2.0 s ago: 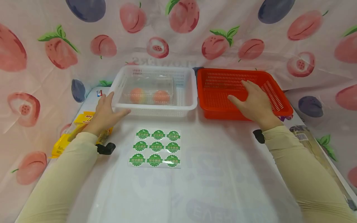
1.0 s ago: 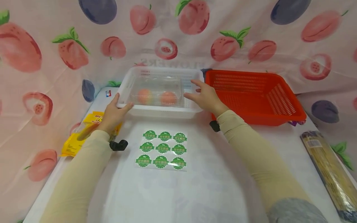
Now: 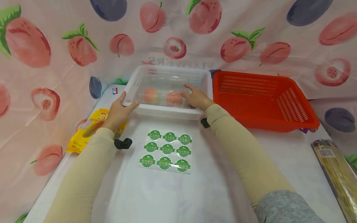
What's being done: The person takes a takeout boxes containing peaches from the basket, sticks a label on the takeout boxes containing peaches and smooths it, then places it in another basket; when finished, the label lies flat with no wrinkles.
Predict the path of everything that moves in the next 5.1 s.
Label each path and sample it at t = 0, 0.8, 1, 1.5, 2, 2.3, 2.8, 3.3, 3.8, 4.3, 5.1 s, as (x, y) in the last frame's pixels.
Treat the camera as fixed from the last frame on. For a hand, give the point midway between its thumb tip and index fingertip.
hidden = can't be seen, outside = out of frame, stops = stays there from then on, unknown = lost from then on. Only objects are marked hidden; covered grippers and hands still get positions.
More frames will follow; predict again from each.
clear takeout box of peaches: (163, 91) (167, 86) (172, 81) (190, 73) (205, 82) (209, 89) (220, 97) (228, 105) (241, 125) (246, 145) (245, 148)
left hand: (133, 96) (133, 96) (133, 95) (133, 96) (141, 92) (163, 96) (178, 103) (188, 111) (201, 129) (207, 148) (213, 150)
right hand: (183, 89) (187, 81) (193, 76) (216, 71) (234, 81) (238, 87) (250, 97) (259, 107) (274, 128) (280, 146) (276, 148)

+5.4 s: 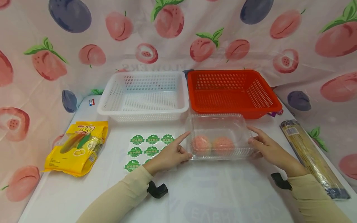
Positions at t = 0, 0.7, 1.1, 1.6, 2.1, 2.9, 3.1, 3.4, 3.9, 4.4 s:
sheet of green labels: (151, 152) (151, 152) (151, 152) (151, 152) (151, 152) (149, 156) (148, 156) (144, 153) (139, 152) (143, 153)
round green label: (168, 139) (168, 139) (168, 139) (168, 139) (168, 139) (165, 140) (164, 140) (161, 136) (161, 135) (167, 138)
left hand: (192, 143) (167, 139) (146, 136) (132, 140) (129, 145) (136, 144) (138, 145) (133, 143) (128, 140) (134, 141)
right hand: (248, 132) (238, 127) (200, 133) (161, 147) (159, 153) (161, 155) (160, 156) (160, 153) (166, 137) (169, 138)

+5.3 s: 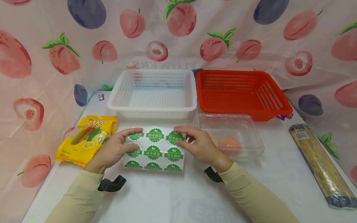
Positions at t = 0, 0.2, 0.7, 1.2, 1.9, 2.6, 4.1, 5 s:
round green label: (175, 138) (176, 138) (192, 130) (208, 125) (231, 121) (228, 127) stops
right hand: (176, 137) (176, 139) (191, 130) (205, 125) (228, 121) (227, 126) (227, 129) (229, 129)

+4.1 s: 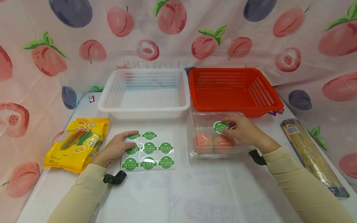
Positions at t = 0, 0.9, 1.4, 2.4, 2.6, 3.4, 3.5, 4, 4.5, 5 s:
left hand: (139, 137) (139, 138) (139, 138) (138, 133) (139, 132) (179, 135) (182, 135) (188, 131) (192, 131) (196, 132)
right hand: (221, 127) (222, 128) (222, 128) (219, 127) (218, 128) (216, 130) (216, 130) (224, 132) (236, 126) (246, 126)

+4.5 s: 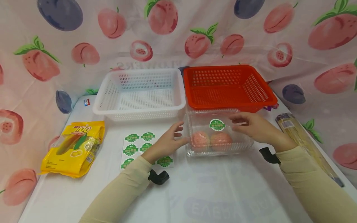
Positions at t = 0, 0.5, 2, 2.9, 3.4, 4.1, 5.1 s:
clear takeout box of peaches: (218, 132) (218, 132) (224, 129) (236, 90) (238, 75) (230, 83) (225, 87)
round green label: (218, 125) (218, 125) (224, 122) (237, 83) (237, 69) (229, 78) (224, 81)
left hand: (188, 130) (192, 130) (197, 130) (204, 111) (199, 111) (200, 104) (198, 100)
right hand: (231, 123) (241, 123) (255, 127) (268, 89) (267, 70) (254, 79) (247, 87)

